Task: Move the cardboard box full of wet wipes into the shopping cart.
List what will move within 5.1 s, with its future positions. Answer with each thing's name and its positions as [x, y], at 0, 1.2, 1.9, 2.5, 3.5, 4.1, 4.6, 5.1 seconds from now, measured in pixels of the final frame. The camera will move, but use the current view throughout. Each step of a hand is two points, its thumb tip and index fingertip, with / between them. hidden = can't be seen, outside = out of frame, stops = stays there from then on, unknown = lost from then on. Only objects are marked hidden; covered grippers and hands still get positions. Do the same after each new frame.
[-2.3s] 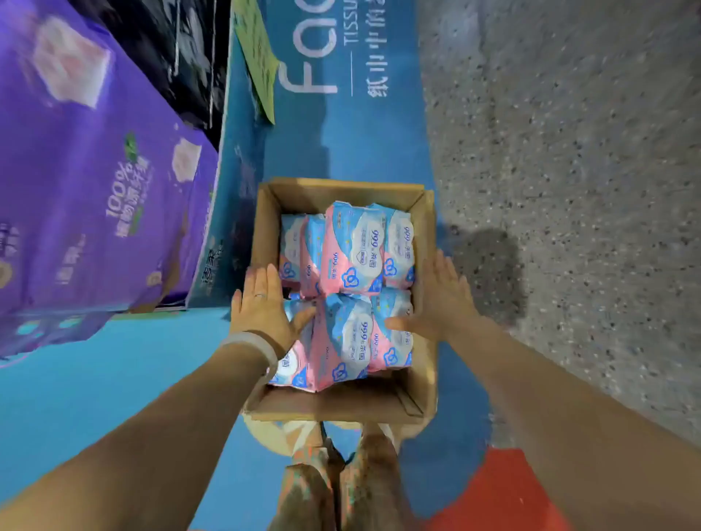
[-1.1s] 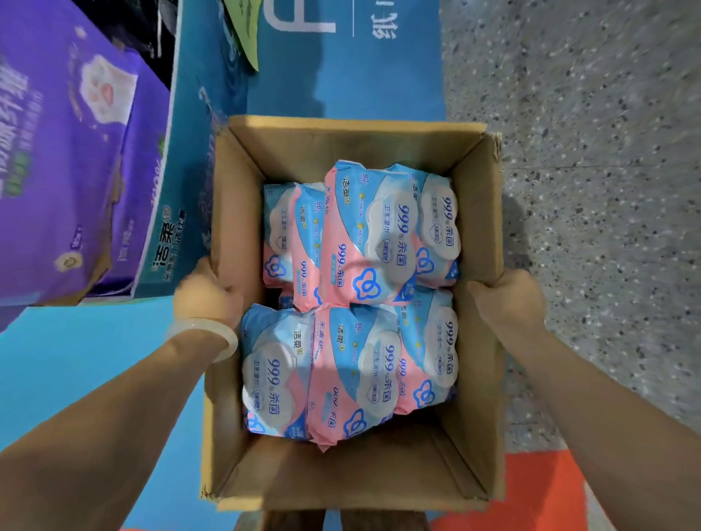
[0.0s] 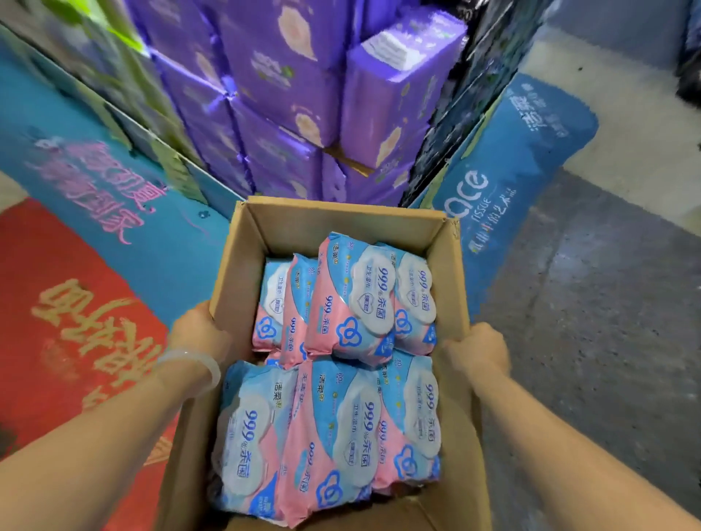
open cardboard box: [334, 378] outside outside outside outside outside outside outside
left hand: [220, 333]/[221, 324] outside outside outside outside outside outside outside
right hand: [449, 337]/[458, 340] outside outside outside outside outside outside outside

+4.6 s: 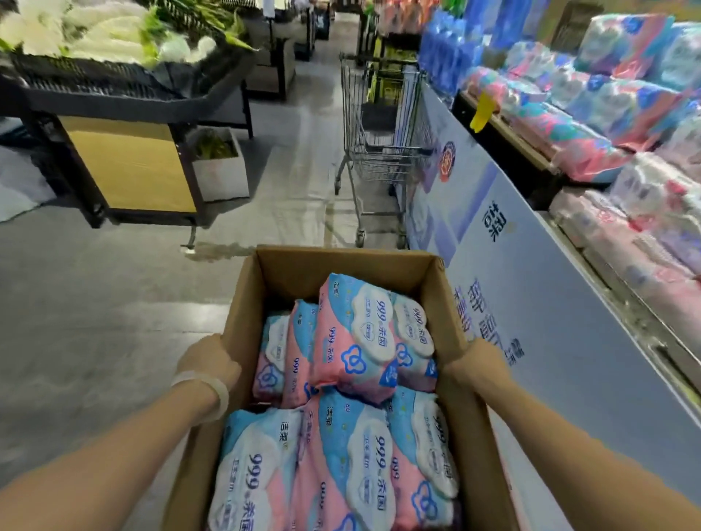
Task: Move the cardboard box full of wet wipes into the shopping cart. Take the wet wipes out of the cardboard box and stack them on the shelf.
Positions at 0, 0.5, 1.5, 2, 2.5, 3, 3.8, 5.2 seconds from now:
open cardboard box: [345, 407] [349, 196] [406, 79] [396, 111] [395, 123] [393, 129] [387, 142] [387, 142]
blue and pink wet wipes pack: [356, 336] [356, 336] [356, 336] [356, 336] [356, 336] [356, 336] [356, 336] [405, 87]
left hand: [230, 362]/[228, 355] [287, 169]/[286, 168] [366, 63]/[364, 65] [362, 99]/[360, 102] [362, 110]/[361, 112] [362, 116]/[358, 117] [378, 133]/[373, 135] [402, 75]/[400, 85]
right hand: [452, 368]/[461, 364] [405, 185]/[409, 188] [439, 61]/[443, 59] [422, 96]/[426, 97] [418, 113]/[425, 114] [415, 118]/[419, 119] [389, 127]/[390, 130] [403, 82]/[408, 104]

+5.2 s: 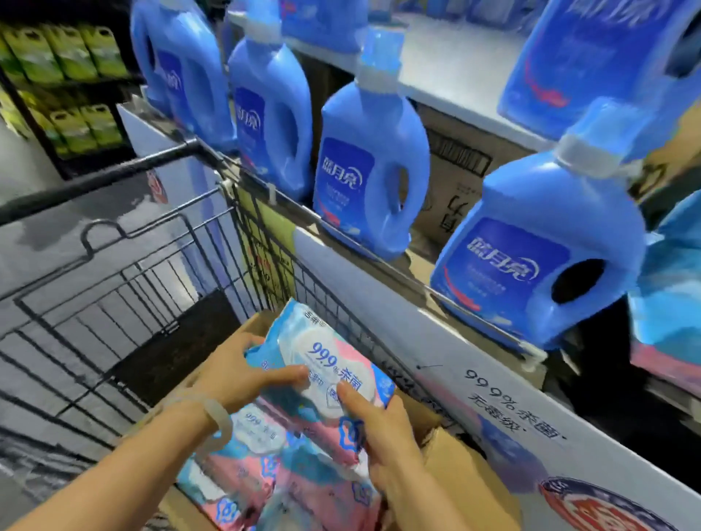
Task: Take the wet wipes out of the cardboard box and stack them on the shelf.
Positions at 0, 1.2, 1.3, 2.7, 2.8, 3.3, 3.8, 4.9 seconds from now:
blue and pink wet wipes pack: [323, 372] outside outside hidden hidden hidden hidden outside
blue and pink wet wipes pack: [329, 487] [329, 487] [329, 487] [329, 487] [329, 487] [332, 488] [340, 446] outside
left hand: [314, 377]/[283, 358] outside outside [319, 427]/[294, 402] [308, 435]/[285, 422] [336, 437]/[315, 445] [343, 432]/[318, 407] outside
right hand: [328, 389]/[340, 384] outside outside [351, 428]/[359, 409] [343, 440]/[347, 439] [341, 452]/[339, 477] [339, 439]/[364, 444] outside

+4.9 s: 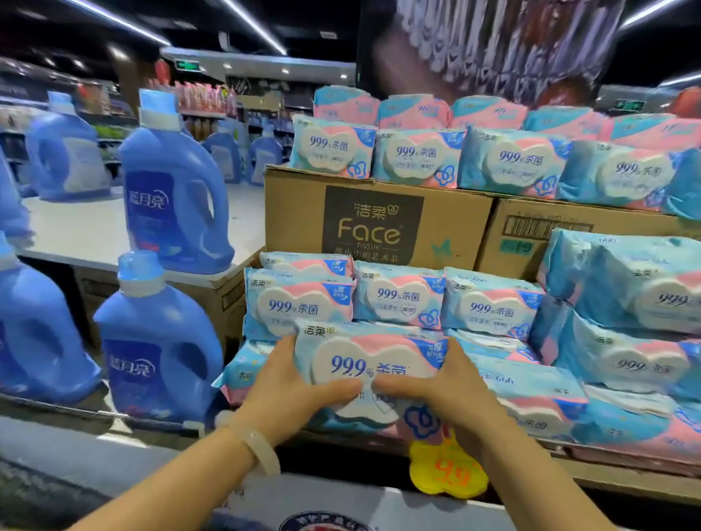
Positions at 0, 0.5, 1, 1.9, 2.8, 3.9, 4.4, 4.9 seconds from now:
blue and pink wet wipes pack: [370, 374] [408, 318] [404, 322] [392, 320] stops
blue and pink wet wipes pack: hidden hidden hidden hidden outside outside outside [434, 527]
left hand: [365, 392]/[331, 345] [397, 311]/[367, 244] [389, 332]/[359, 293] outside/[46, 516] outside outside outside/[45, 512] outside/[357, 458]
right hand: [375, 396]/[395, 344] [416, 331]/[445, 285] [419, 340]/[443, 294] outside/[117, 518] outside outside outside/[145, 530] outside/[479, 498]

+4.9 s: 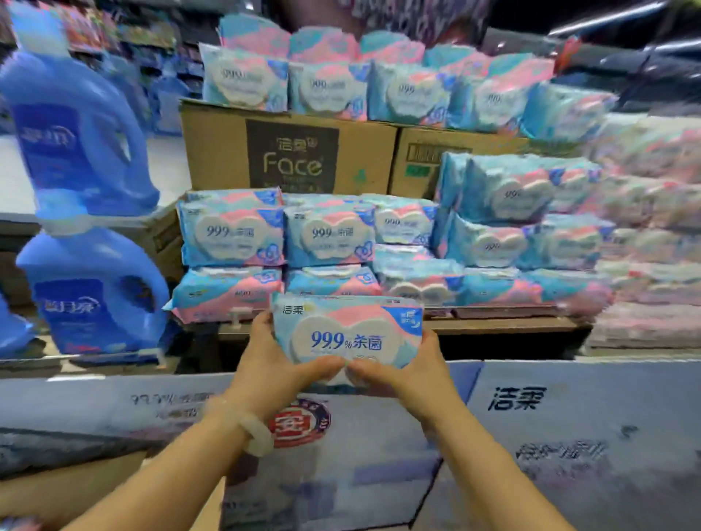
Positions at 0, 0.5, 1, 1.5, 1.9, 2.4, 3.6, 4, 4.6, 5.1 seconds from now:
blue and pink wet wipes pack: [348, 337] [428, 257] [418, 230] [413, 238] [406, 242] [395, 243] [408, 234] stops
left hand: [343, 371]/[295, 318] [428, 259]/[372, 206] [427, 232]/[388, 179] [422, 240]/[389, 204] [410, 246]/[390, 207] [400, 251]/[387, 203] [284, 301]/[261, 242] [17, 467]/outside outside outside
right hand: [343, 375]/[382, 330] [432, 272]/[447, 248] [431, 245]/[438, 225] [420, 252]/[451, 219] [411, 251]/[432, 198] [414, 257]/[421, 214] [302, 291]/[301, 240] [55, 449]/[63, 373] outside outside

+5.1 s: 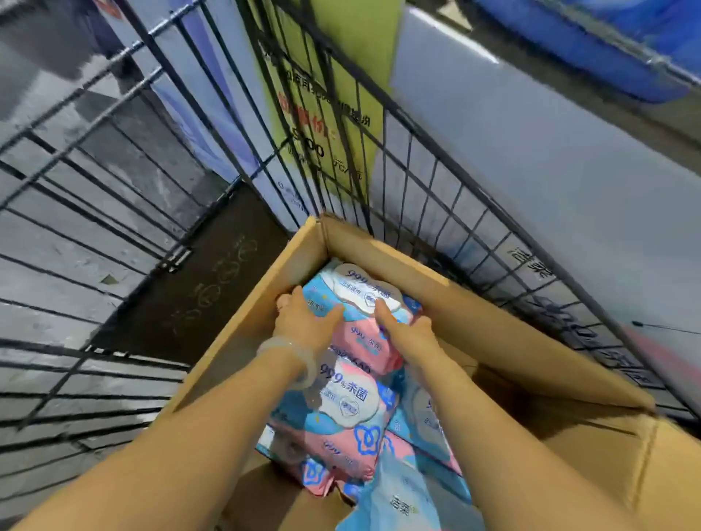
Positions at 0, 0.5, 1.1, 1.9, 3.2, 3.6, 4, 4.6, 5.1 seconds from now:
blue and pink wet wipes pack: [359, 312] [383, 333] [554, 473] hidden hidden hidden hidden hidden hidden
left hand: [343, 305]/[302, 289] [365, 306]/[327, 313] [541, 494]/[499, 456] unknown
right hand: [363, 298]/[399, 318] [381, 335]/[386, 337] [560, 513]/[587, 436] unknown

